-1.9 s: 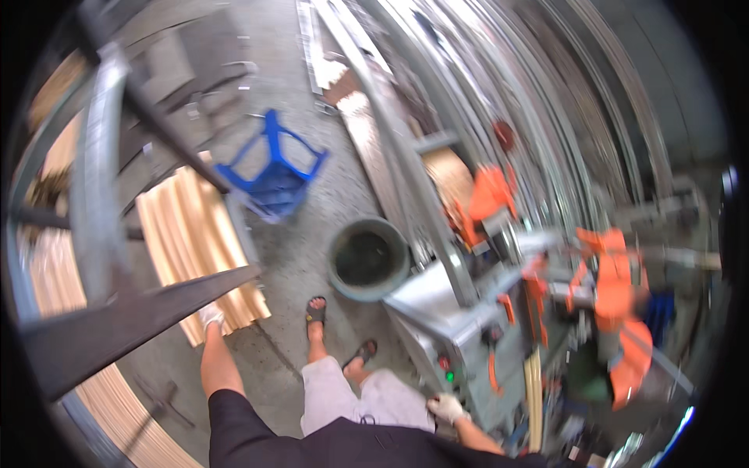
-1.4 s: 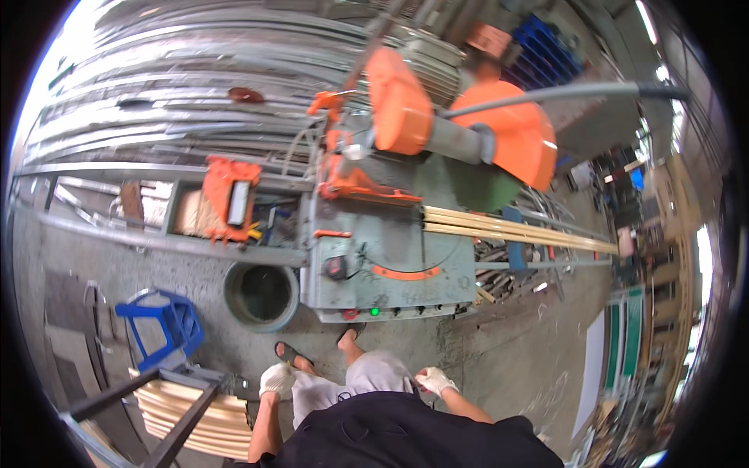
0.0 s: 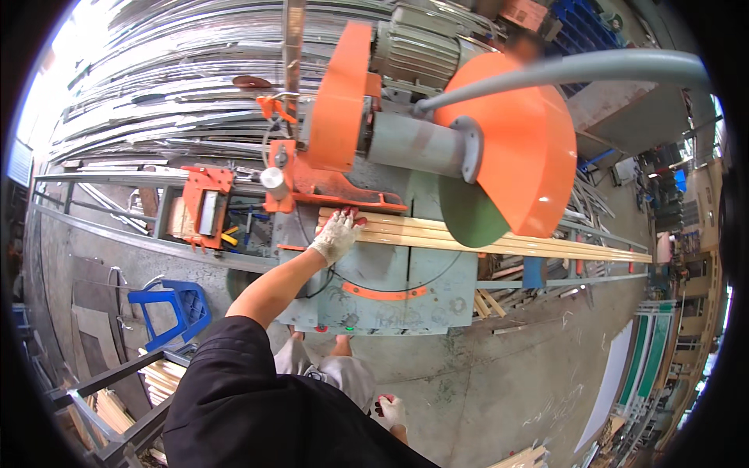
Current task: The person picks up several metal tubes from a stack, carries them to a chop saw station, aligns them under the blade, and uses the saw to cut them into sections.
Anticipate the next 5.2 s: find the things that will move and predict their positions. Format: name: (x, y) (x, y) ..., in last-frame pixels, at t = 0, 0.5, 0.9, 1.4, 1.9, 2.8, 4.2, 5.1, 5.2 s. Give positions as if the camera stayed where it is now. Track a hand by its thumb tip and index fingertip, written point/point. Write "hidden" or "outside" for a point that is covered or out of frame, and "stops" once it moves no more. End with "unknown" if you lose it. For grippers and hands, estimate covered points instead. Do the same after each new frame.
long bundle of beige metal tubes: (491, 242) (423, 232) (409, 230) (398, 232) (402, 228) (423, 232) (535, 279) stops
orange chop saw head with gray lever handle: (486, 150) (486, 150) (486, 150) (486, 150) (486, 150) (486, 150) (489, 148) (445, 281) (430, 287)
left hand: (351, 237)/(360, 220) (266, 221)/(273, 209) (253, 220)/(262, 203) (275, 224)/(280, 199) (267, 221)/(274, 197) (268, 217)/(269, 195) (272, 225)/(275, 201) (252, 345)/(246, 334) (245, 336)/(239, 322)
right hand: (381, 397)/(378, 397) (369, 368)/(368, 368) (369, 358)/(368, 358) (368, 371)/(367, 372) (385, 335)/(389, 342) (380, 345)/(388, 349) unknown

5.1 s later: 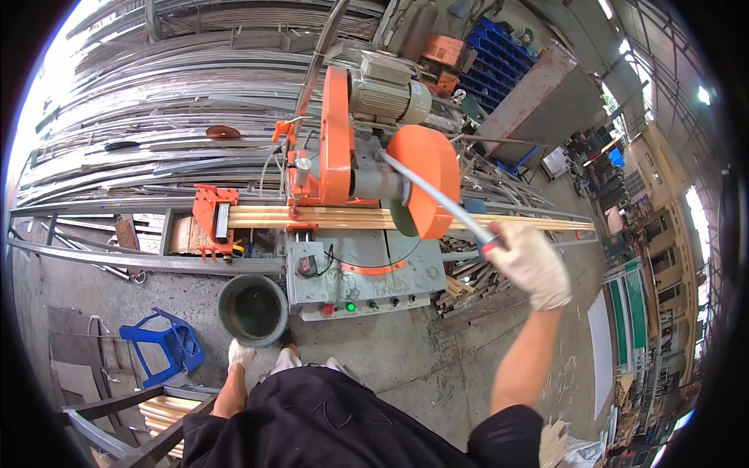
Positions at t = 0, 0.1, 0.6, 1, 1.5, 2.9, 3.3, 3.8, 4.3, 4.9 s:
orange chop saw head with gray lever handle: (410, 181) (400, 183) (403, 194) (401, 195) (401, 197) (402, 183) (414, 146) (407, 127) stops
left hand: (253, 349)/(244, 342) (247, 336)/(237, 327) (255, 413)/(247, 412) (248, 391)/(245, 391) (256, 403)/(256, 408) (235, 356)/(234, 359) (251, 244)/(252, 223) (253, 234)/(260, 206) (249, 235)/(255, 210) (242, 233)/(246, 218)
right hand: (489, 248)/(495, 236) (465, 266)/(475, 259) (444, 293)/(454, 287) (440, 292)/(449, 287) (439, 299)/(447, 288) (472, 264)/(479, 258) (526, 68)/(534, 63) (457, 40)/(468, 40) (363, 318)/(366, 322) (368, 328)/(374, 335)

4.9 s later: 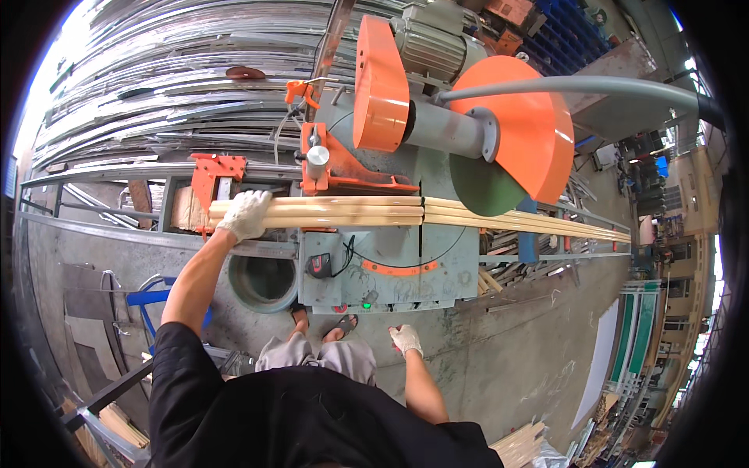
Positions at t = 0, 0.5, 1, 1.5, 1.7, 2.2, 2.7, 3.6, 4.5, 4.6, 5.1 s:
long bundle of beige metal tubes: (532, 222) (532, 222) (532, 222) (532, 222) (532, 222) (532, 222) (532, 222) (532, 222) (553, 230) (530, 223) (461, 217)
short bundle of beige metal tubes: (316, 212) (236, 346) (255, 306) (279, 322) (254, 359) (253, 439) (194, 419) hidden hidden hidden hidden
left hand: (261, 220)/(267, 203) (223, 417)/(206, 399) (270, 315)/(271, 318) (298, 333)/(297, 334) (286, 388)/(280, 384) (301, 454)/(296, 456) (232, 419)/(233, 424) (266, 383)/(259, 376) (440, 229)/(445, 218) (424, 222)/(433, 208) (328, 213)/(335, 201)
right hand: (390, 329)/(395, 336) (391, 348)/(393, 350) (409, 354)/(409, 355) (406, 341)/(407, 342) (402, 334)/(405, 333) (366, 334)/(370, 332) (333, 335)/(339, 335) (366, 346)/(372, 342) (405, 393)/(402, 394) (404, 386)/(401, 387) (389, 354)/(388, 356)

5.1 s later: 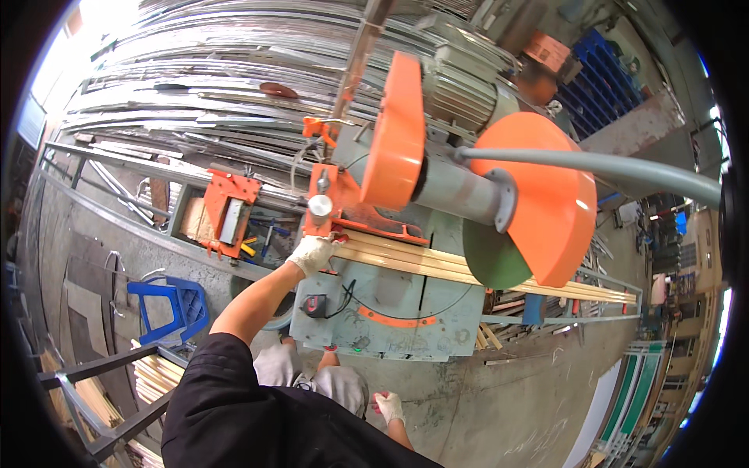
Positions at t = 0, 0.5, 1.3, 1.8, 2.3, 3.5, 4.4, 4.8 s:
long bundle of beige metal tubes: (468, 271) (422, 263) (395, 248) (385, 252) (540, 291) stops
orange chop saw head with gray lever handle: (509, 199) (509, 199) (509, 199) (509, 199) (509, 199) (471, 269) (467, 288) (471, 294)
left hand: (333, 251)/(341, 240) (275, 237)/(287, 221) (290, 234)/(295, 216) (284, 228)/(292, 209) (259, 269)/(263, 238) (237, 385)/(229, 374) outside outside
right hand: (375, 394)/(373, 397) (363, 383)/(363, 383) (379, 358)/(385, 365) (387, 362)/(393, 362) unknown

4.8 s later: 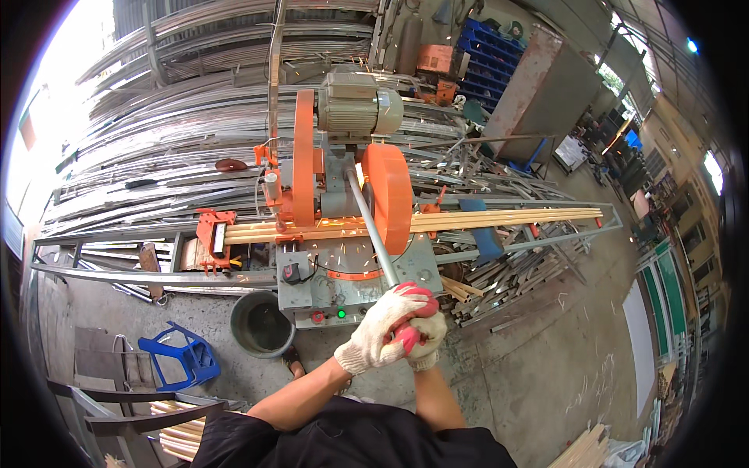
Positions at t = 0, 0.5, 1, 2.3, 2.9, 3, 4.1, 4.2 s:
short bundle of beige metal tubes: hidden (294, 230) (294, 230) (294, 235) (292, 234) (298, 233) (239, 352) (249, 338)
orange chop saw head with gray lever handle: (374, 197) (375, 200) (370, 201) (369, 138) stops
left hand: (413, 339)/(429, 308) (405, 347)/(424, 319) (403, 358)/(420, 330) (256, 244)/(262, 226) (254, 248)/(261, 229) (258, 245)/(265, 229) (251, 373)/(248, 376) (267, 351)/(264, 357)
right hand: (392, 331)/(394, 327) (389, 341)/(391, 335) (387, 349)/(389, 347) (487, 2)/(467, 12) (368, 326)/(374, 333) (366, 326)/(372, 334) (378, 365)/(379, 368) (393, 364)/(394, 367)

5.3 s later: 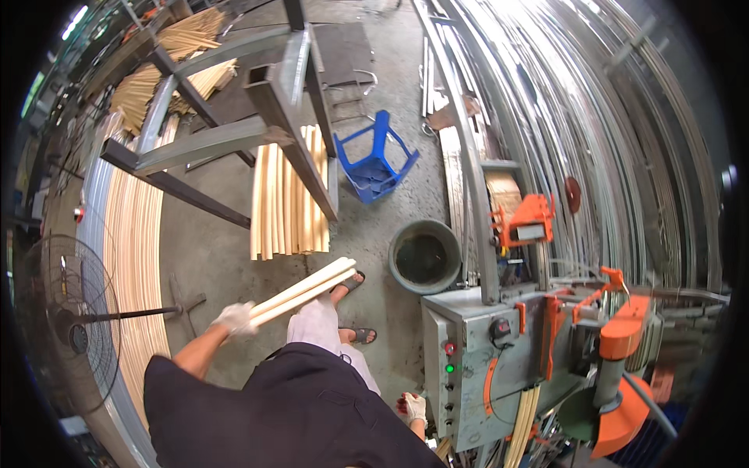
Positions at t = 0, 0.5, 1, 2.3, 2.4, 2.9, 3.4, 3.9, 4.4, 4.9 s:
long bundle of beige metal tubes: (523, 427) (523, 427) (523, 427) (523, 427) (523, 427) (523, 427) (538, 467) (550, 419) (552, 381) (552, 376)
short bundle of beige metal tubes: (293, 297) (277, 211) (294, 233) hidden hidden hidden hidden hidden hidden hidden
left hand: (255, 331)/(252, 314) (282, 252)/(269, 246) (298, 246)/(296, 237) (268, 228)/(269, 220) (273, 231)/(273, 224) (492, 390)/(497, 390) (514, 400)/(525, 402) (526, 316)/(533, 315) (521, 259)/(531, 259) (526, 274)/(542, 275)
right hand: (405, 394)/(403, 396) (419, 349)/(418, 351) (408, 366)/(405, 369) (369, 393)/(365, 396) (368, 398)/(363, 400) (348, 413)/(342, 411) (360, 425)/(357, 422) (385, 395)/(379, 394) (403, 381)/(398, 379) (439, 380)/(429, 386)

